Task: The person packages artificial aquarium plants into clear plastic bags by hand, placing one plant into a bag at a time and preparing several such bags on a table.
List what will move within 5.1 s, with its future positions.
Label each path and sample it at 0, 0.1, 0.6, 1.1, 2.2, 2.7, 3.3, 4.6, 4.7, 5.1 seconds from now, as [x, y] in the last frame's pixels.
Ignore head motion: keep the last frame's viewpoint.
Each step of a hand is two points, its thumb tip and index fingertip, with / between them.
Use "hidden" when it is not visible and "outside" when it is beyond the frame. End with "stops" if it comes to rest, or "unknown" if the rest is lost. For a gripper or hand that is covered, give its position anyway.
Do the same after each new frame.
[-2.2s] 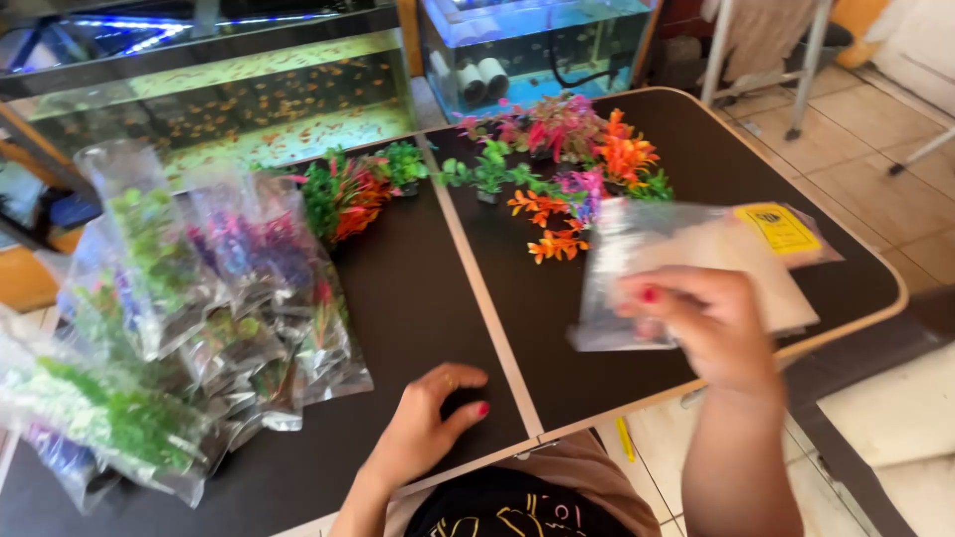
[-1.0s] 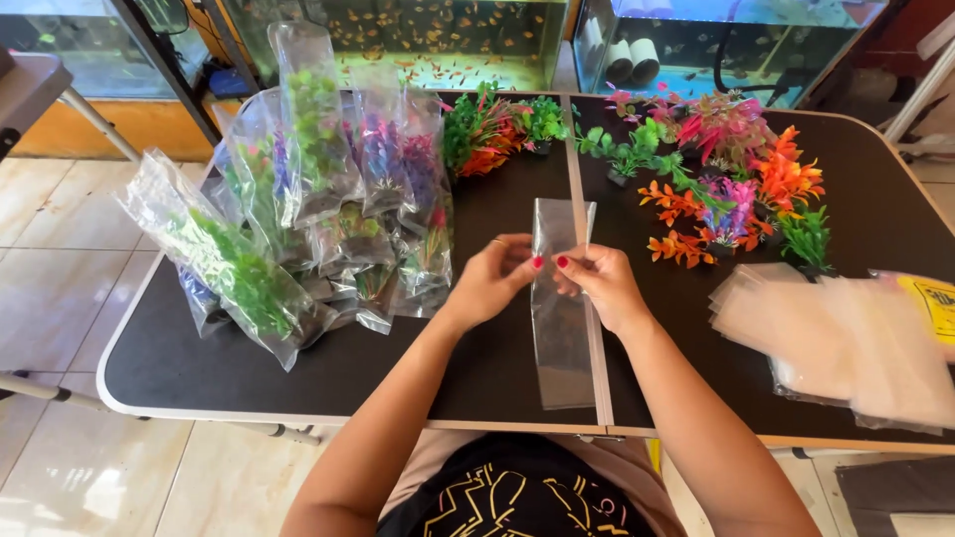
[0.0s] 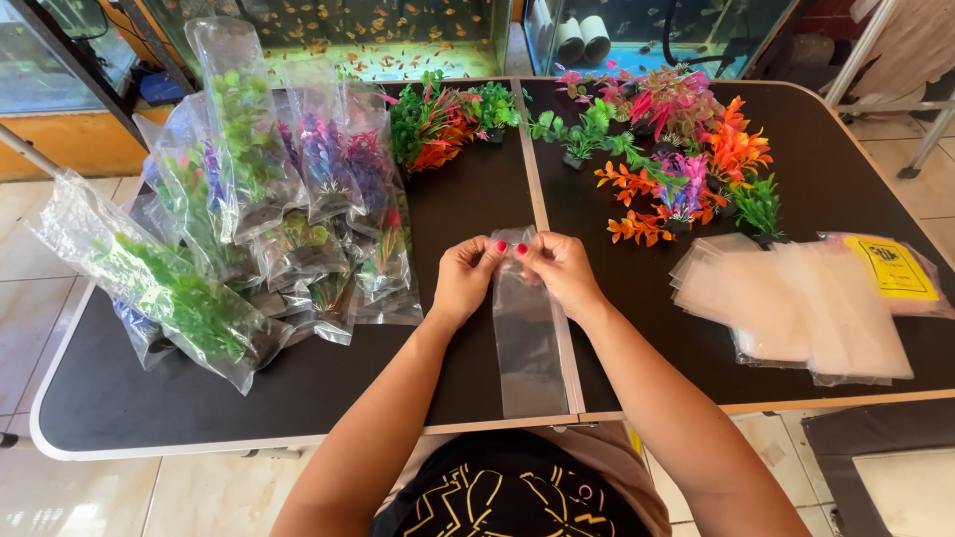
clear plastic bag: [527, 321] [522, 324] [530, 325] [518, 307] [516, 258] [522, 251] [539, 244] [508, 235] [510, 226] [486, 222]
left hand: [505, 240]/[505, 256] [508, 243]/[510, 250] [522, 253]/[513, 253] [516, 256]/[501, 259] [508, 250]/[493, 253] [517, 269]/[502, 267] [527, 280]/[516, 279] [506, 246]/[505, 255] [510, 249]/[506, 253] [490, 237]/[486, 240]
right hand: [515, 245]/[523, 262] [513, 244]/[515, 261] [514, 248]/[526, 257] [510, 250]/[512, 230] [506, 262]/[508, 260] [515, 241]/[515, 240] [542, 226]/[533, 232] [515, 251]/[516, 277] [511, 258]/[514, 273] [496, 278]/[512, 277]

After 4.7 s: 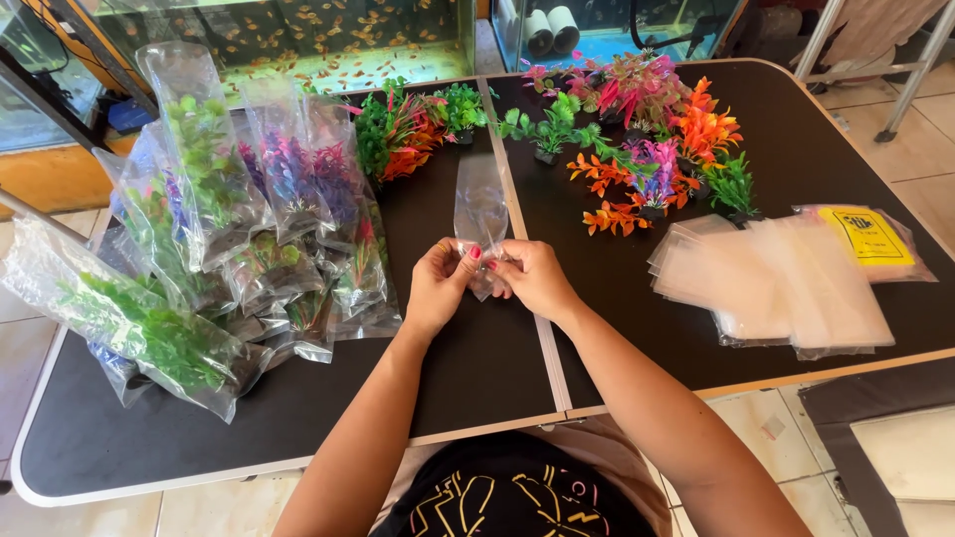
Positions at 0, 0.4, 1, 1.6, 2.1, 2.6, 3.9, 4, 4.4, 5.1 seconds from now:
clear plastic bag: [482, 227] [458, 225] [493, 278] [497, 314] [489, 330] [486, 323] [493, 327] [493, 325] [485, 324] [477, 335]
pink and purple artificial plant: [652, 175] [652, 175] [652, 175] [652, 175] [652, 175] [652, 175] [658, 169] [690, 155] [714, 158] [563, 213]
left hand: [483, 250]/[481, 254] [463, 239]/[460, 243] [481, 245]/[481, 250] [484, 248]/[482, 250] [477, 246]/[476, 261] [483, 250]/[482, 245] [487, 253]/[473, 256] [486, 253]/[472, 254] [491, 258]/[477, 244] [499, 266]/[483, 249]
right hand: [485, 259]/[490, 274] [472, 280]/[488, 278] [485, 262]/[498, 266] [485, 256]/[500, 264] [487, 256]/[494, 257] [487, 249]/[492, 261] [655, 202]/[675, 188] [678, 192]/[711, 170] [650, 165]/[684, 157] [514, 231]/[531, 203]

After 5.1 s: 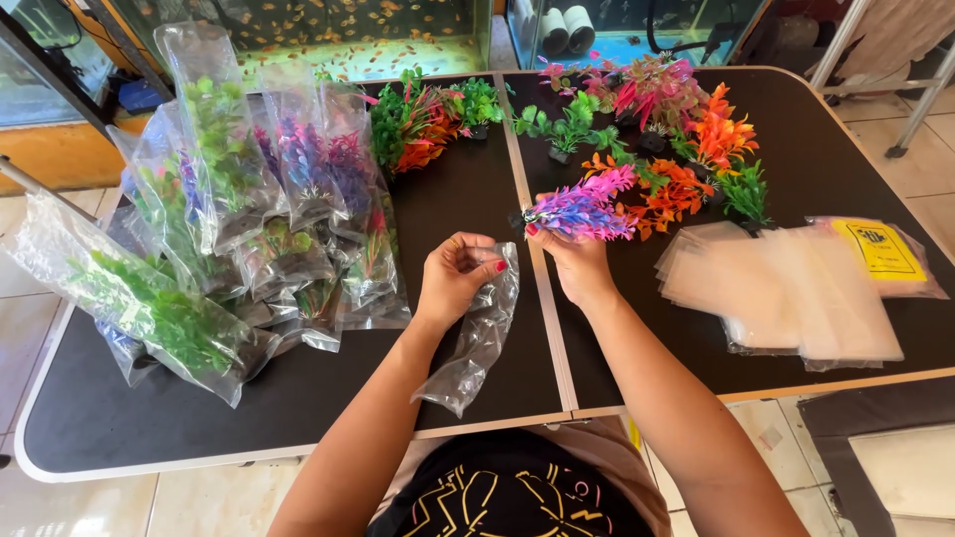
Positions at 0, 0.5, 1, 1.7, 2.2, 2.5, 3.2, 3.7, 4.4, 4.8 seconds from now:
clear plastic bag: [483, 331] [491, 332] [484, 332] [480, 332] [473, 331] [474, 334] [475, 339] [488, 333] [516, 336] [545, 337]
pink and purple artificial plant: [577, 212] [567, 222] [565, 223] [558, 221] [554, 219] [549, 221] [528, 228] [512, 211] [477, 213] [489, 218]
left hand: [508, 263]/[492, 245] [512, 267]/[490, 245] [509, 263]/[492, 244] [506, 260]/[489, 240] [500, 255]/[483, 239] [503, 257]/[490, 245] [491, 249]/[487, 255] [501, 250]/[492, 236] [489, 238]/[478, 239] [495, 243]/[488, 244]
right hand: [525, 228]/[544, 201] [519, 240]/[531, 222] [517, 241]/[528, 224] [519, 243]/[523, 232] [520, 252]/[533, 241] [519, 255]/[527, 248] [507, 271]/[512, 258] [503, 248]/[520, 220] [502, 249]/[507, 250] [506, 241]/[510, 244]

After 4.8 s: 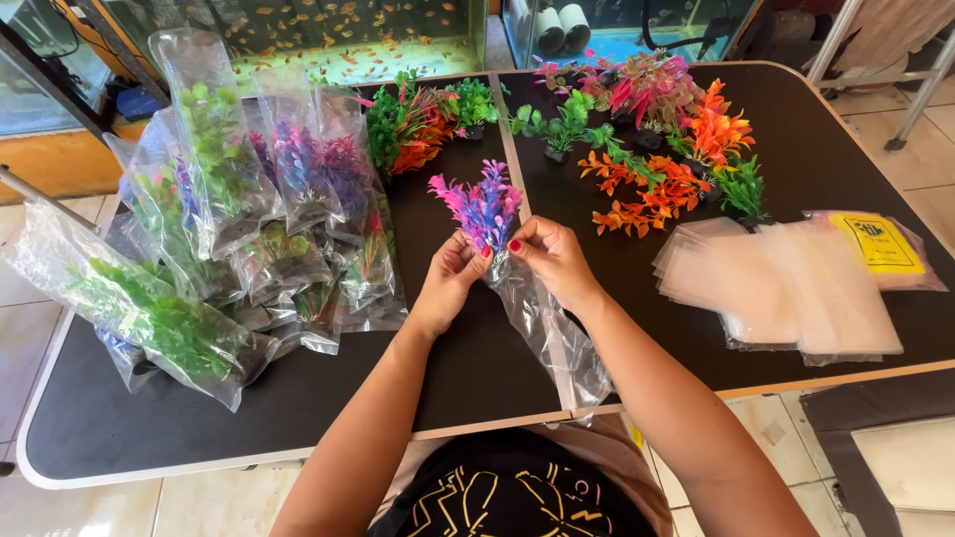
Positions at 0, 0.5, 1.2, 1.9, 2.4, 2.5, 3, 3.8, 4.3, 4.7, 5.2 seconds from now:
clear plastic bag: [543, 334] [524, 337] [515, 336] [505, 340] [490, 345] [487, 345] [500, 345] [536, 339] [523, 348] [495, 344] [500, 342]
pink and purple artificial plant: [485, 216] [489, 215] [502, 208] [491, 221] [488, 225] [487, 228] [491, 240] [500, 234] [502, 242] [493, 244] [493, 253]
left hand: [492, 242]/[485, 243] [507, 260]/[493, 254] [506, 261]/[493, 247] [489, 244]/[482, 251] [486, 244]/[476, 251] [484, 243]/[474, 250] [479, 239]/[476, 251] [500, 256]/[492, 254] [488, 247]/[485, 254] [479, 240]/[472, 248] [470, 240]/[468, 249]
right hand: [503, 239]/[507, 243] [504, 232]/[504, 241] [503, 234]/[505, 241] [499, 240]/[505, 245] [497, 243]/[498, 251] [496, 243]/[497, 253] [502, 237]/[505, 251] [514, 222]/[515, 234] [514, 224]/[513, 239] [509, 228]/[508, 240] [505, 234]/[503, 246]

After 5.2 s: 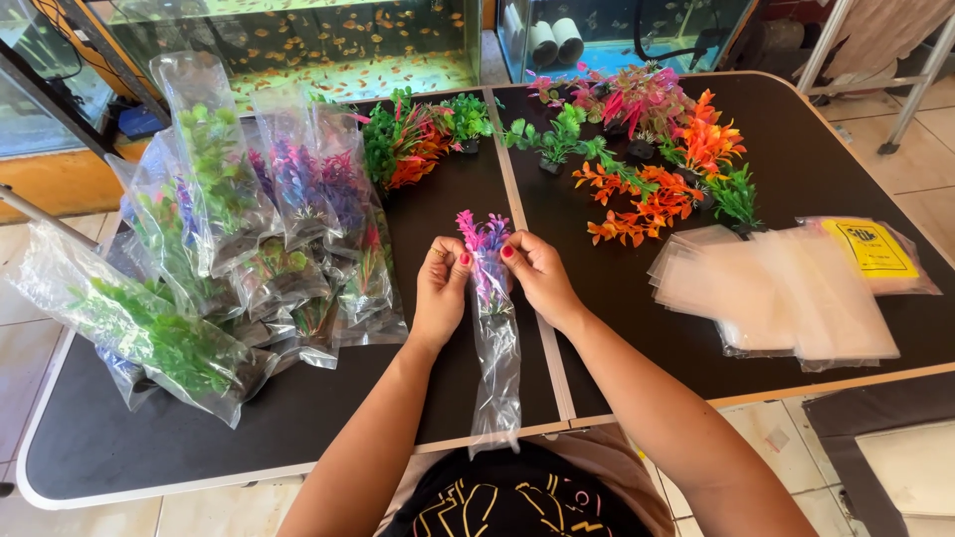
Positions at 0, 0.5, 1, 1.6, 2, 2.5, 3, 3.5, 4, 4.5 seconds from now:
clear plastic bag: [497, 352] [510, 352] [502, 350] [488, 361] [507, 358] [506, 348] [510, 350] [509, 345] [497, 346] [486, 324]
pink and purple artificial plant: [488, 264] [495, 268] [487, 268] [488, 281] [499, 281] [500, 281] [502, 303] [496, 309] [494, 339] [483, 320]
left hand: [465, 252]/[464, 260] [487, 261]/[475, 250] [475, 252]/[469, 260] [474, 250]/[475, 263] [495, 267]/[483, 255] [495, 265]/[485, 240] [495, 260]/[491, 269] [481, 252]/[478, 263] [481, 250]/[487, 265] [483, 258]/[468, 252]
right hand: [500, 245]/[498, 257] [501, 245]/[501, 255] [494, 252]/[496, 262] [500, 242]/[501, 256] [511, 237]/[509, 249] [511, 236]/[510, 247] [507, 240]/[504, 251] [481, 275]/[475, 247] [482, 273]/[474, 253] [475, 304]/[462, 276]

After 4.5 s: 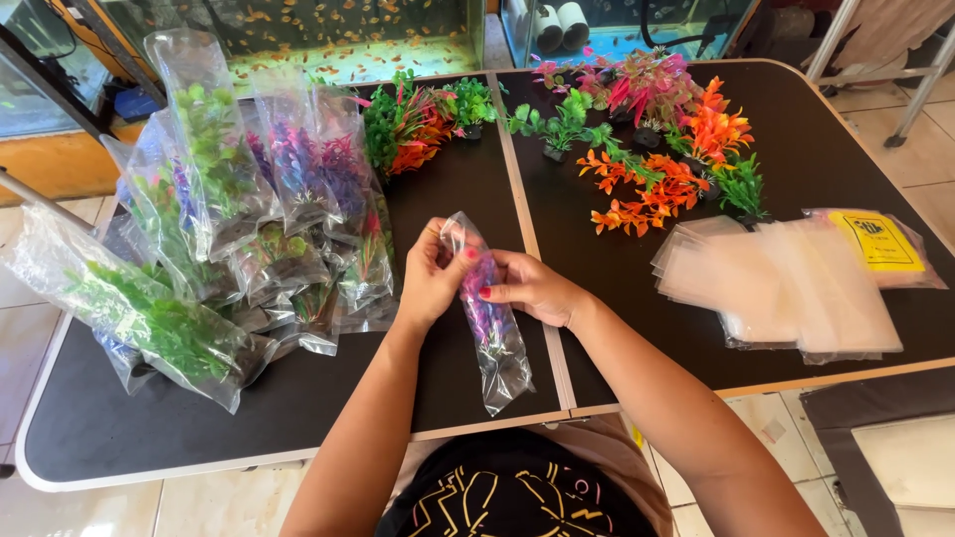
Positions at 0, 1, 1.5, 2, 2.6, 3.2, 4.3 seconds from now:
clear plastic bag: [489, 313] [488, 306] [503, 292] [528, 229] [542, 246] [542, 242] [549, 237]
pink and purple artificial plant: [486, 309] [494, 311] [525, 304] [524, 259] [523, 265] [519, 260] [527, 252]
left hand: [487, 246]/[472, 240] [447, 222]/[436, 241] [426, 222]/[424, 230] [517, 284]/[507, 250] [506, 304]/[503, 281] [498, 312]/[497, 279] [491, 318]/[494, 283]
right hand: [478, 293]/[465, 264] [487, 313]/[465, 277] [532, 305]/[489, 281] [521, 227]/[521, 214] [604, 183]/[584, 179] [623, 177]/[612, 158] [652, 175]/[644, 177]

